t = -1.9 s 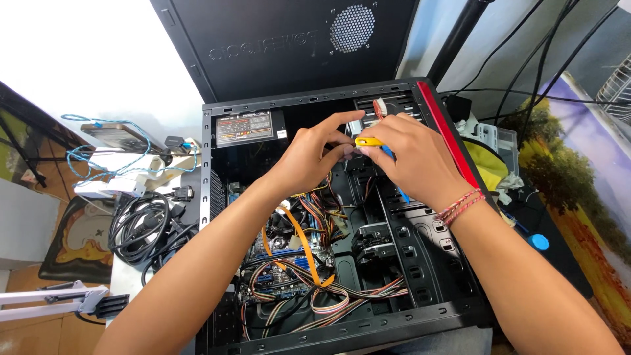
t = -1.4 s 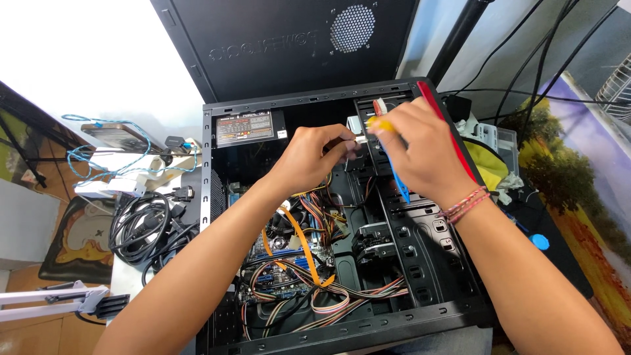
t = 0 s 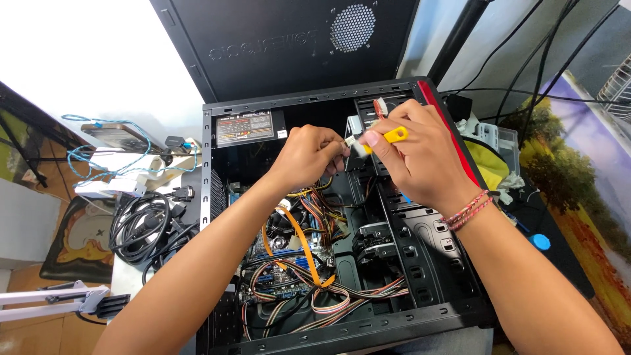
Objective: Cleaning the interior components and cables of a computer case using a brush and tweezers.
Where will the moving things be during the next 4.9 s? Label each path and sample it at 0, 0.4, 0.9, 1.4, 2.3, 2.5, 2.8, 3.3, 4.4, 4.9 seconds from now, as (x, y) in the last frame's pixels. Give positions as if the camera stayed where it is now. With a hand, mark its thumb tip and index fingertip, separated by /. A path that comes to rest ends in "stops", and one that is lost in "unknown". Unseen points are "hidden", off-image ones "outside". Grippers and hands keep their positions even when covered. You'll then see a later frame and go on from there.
yellow-handled brush: (383, 139) (380, 138) (380, 136) (387, 128) (386, 127) (387, 128) (390, 128) (400, 118) (336, 179) (357, 171)
power cable with small white connector: (350, 142) (350, 143) (351, 145) (351, 146) (347, 136) (347, 136) (344, 133) (345, 126) (288, 84) (303, 120)
left hand: (339, 142)/(346, 155) (341, 143)/(347, 154) (341, 149)/(345, 158) (343, 150)/(344, 157) (339, 141)/(346, 152) (337, 141)/(346, 154) (333, 134)/(341, 154) (340, 129)/(342, 144) (297, 88)/(309, 89) (313, 119)/(325, 137)
right hand: (369, 137)/(366, 143) (367, 136)/(364, 134) (370, 137)/(368, 132) (379, 127)/(370, 133) (379, 126)/(370, 126) (373, 130)/(367, 125) (374, 132)/(366, 125) (390, 112)/(381, 117) (349, 186)/(335, 165) (338, 188)/(356, 163)

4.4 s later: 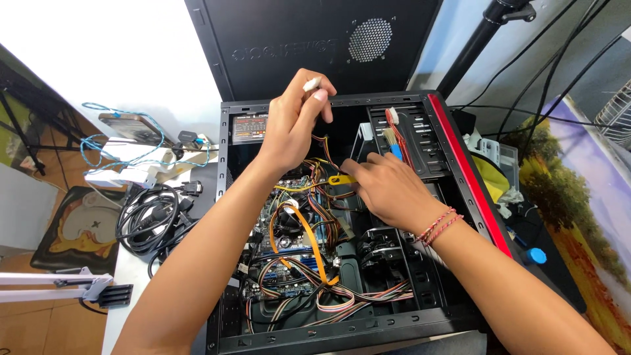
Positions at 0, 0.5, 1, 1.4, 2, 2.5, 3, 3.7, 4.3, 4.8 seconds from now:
yellow-handled brush: (347, 179) (377, 174) (394, 169) (406, 163) (406, 146) (434, 137) (418, 139) (435, 157) stops
red toothbrush: (396, 136) (396, 136) (396, 136) (396, 136) (396, 136) (396, 136) (396, 136) (427, 106) (413, 142) (411, 145)
power cable with small white connector: (312, 85) (321, 120) (330, 145) hidden hidden hidden hidden hidden hidden hidden
power cable with wide white Molex connector: hidden (383, 178) (373, 173) (365, 170) (382, 158) (373, 147) (374, 157) (362, 157) (358, 158) (364, 160)
left hand: (320, 89)/(331, 91) (331, 120)/(340, 138) (347, 179)/(359, 134) (362, 172)/(365, 124) (356, 170)/(363, 157) (362, 161)/(364, 150) (363, 163)/(363, 151) (353, 157)/(355, 156) (348, 158)/(352, 161) (363, 167)/(357, 164)
right hand: (359, 187)/(347, 166) (350, 188)/(369, 166) (364, 182)/(374, 165) (367, 174)/(378, 158) (381, 165)/(380, 143) (426, 151)/(413, 124) (399, 158)/(411, 152) (418, 117)/(414, 118) (395, 154)/(401, 147) (397, 152)/(403, 141)

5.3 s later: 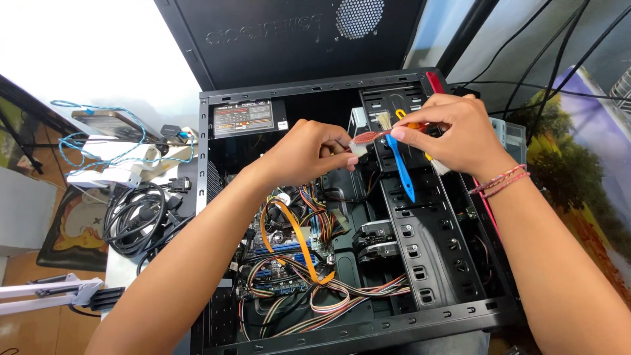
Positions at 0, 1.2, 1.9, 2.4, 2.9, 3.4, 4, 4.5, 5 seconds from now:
left hand: (355, 160)/(352, 153) (353, 150)/(353, 155) (348, 149)/(346, 151) (348, 148)/(343, 155) (352, 150)/(342, 156) (351, 146)/(340, 151) stops
right hand: (398, 137)/(401, 124) (397, 149)/(407, 135) (396, 147)/(406, 131) (391, 148)/(399, 132) (392, 149)/(400, 132) (400, 145)/(408, 128) (393, 140)/(403, 129) (393, 129)/(407, 123) (402, 127)/(414, 123)

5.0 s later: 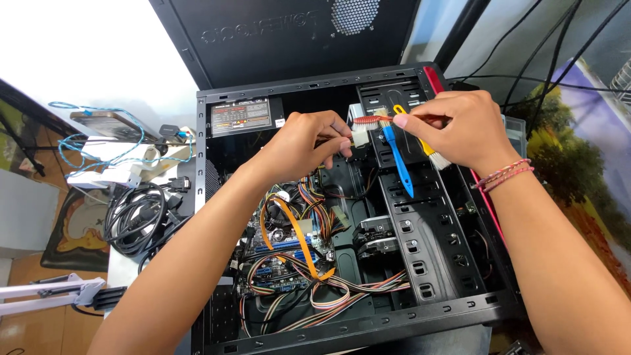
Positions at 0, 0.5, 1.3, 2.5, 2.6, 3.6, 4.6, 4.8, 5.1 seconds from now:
red toothbrush: (394, 119) (396, 120) (394, 132) (396, 125) (409, 107) (391, 132) stops
power cable with wide white Molex connector: (359, 137) (360, 137) (357, 136) (357, 132) (353, 123) (353, 143) stops
right hand: (400, 122)/(412, 117) (400, 123)/(413, 120) (398, 136)/(408, 123) (402, 134)/(412, 115) (411, 112)/(426, 102) (394, 136)/(407, 132) (393, 136)/(412, 126) (392, 141)/(410, 131) (391, 143)/(409, 133)

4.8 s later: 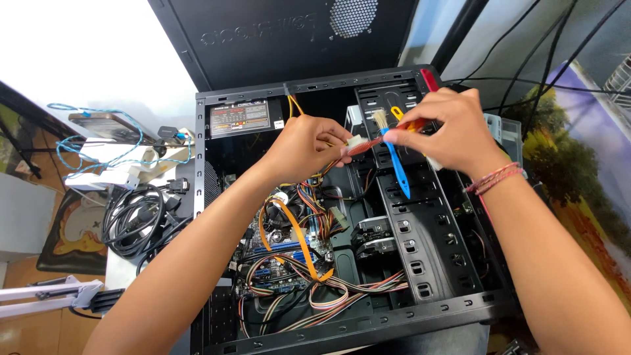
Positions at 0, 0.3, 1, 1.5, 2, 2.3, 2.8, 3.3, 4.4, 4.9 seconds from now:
red toothbrush: (387, 137) (387, 136) (393, 128) (393, 126) (387, 134) (389, 133) (388, 138) (389, 138) (404, 117) (404, 117)
left hand: (343, 148)/(349, 141) (340, 149)/(349, 140) (344, 151)/(350, 139) (345, 150)/(349, 139) (345, 149)/(350, 139) (343, 146)/(349, 135) (343, 145)/(349, 136) (343, 146)/(350, 136) (339, 147)/(352, 136) (354, 160)/(357, 142)
right hand: (391, 142)/(409, 132) (390, 143)/(408, 134) (396, 133)/(415, 125) (396, 130)/(416, 124) (390, 142)/(412, 130) (393, 140)/(415, 128) (390, 144)/(411, 133) (391, 149)/(410, 132) (407, 122)/(427, 116) (408, 125)/(428, 119)

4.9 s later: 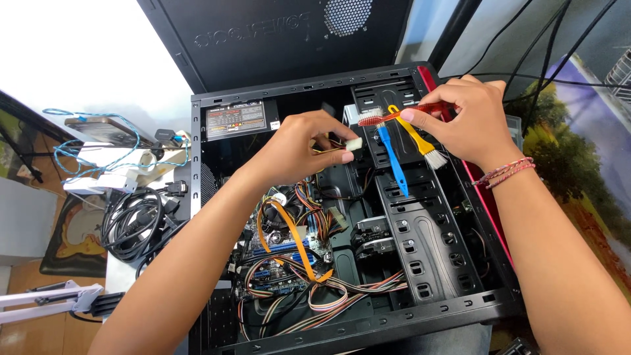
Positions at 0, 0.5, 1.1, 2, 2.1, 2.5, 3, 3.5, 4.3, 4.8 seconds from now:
red toothbrush: (401, 113) (394, 121) (393, 125) (386, 126) (388, 127) (390, 125) (394, 123) (389, 126) (390, 122) (384, 128)
power cable with wide white Molex connector: (353, 144) (343, 138) (343, 135) (343, 139) (344, 140) (346, 139) (343, 133) (340, 134) (350, 137) (349, 140)
left hand: (351, 158)/(353, 140) (336, 146)/(338, 134) (344, 145)/(339, 134) (346, 150)/(339, 140) (347, 150)/(341, 140) (345, 149)/(340, 135) (344, 143)/(337, 132) (345, 143)/(336, 133) (344, 143)/(348, 128) (342, 146)/(346, 132)
right hand: (405, 121)/(425, 115) (407, 114)/(412, 116) (402, 126)/(408, 124) (394, 127)/(406, 122) (396, 127)/(411, 120) (398, 126)/(414, 119) (400, 125)/(413, 121) (395, 128)/(408, 128) (396, 127)/(410, 112) (388, 134)/(398, 117)

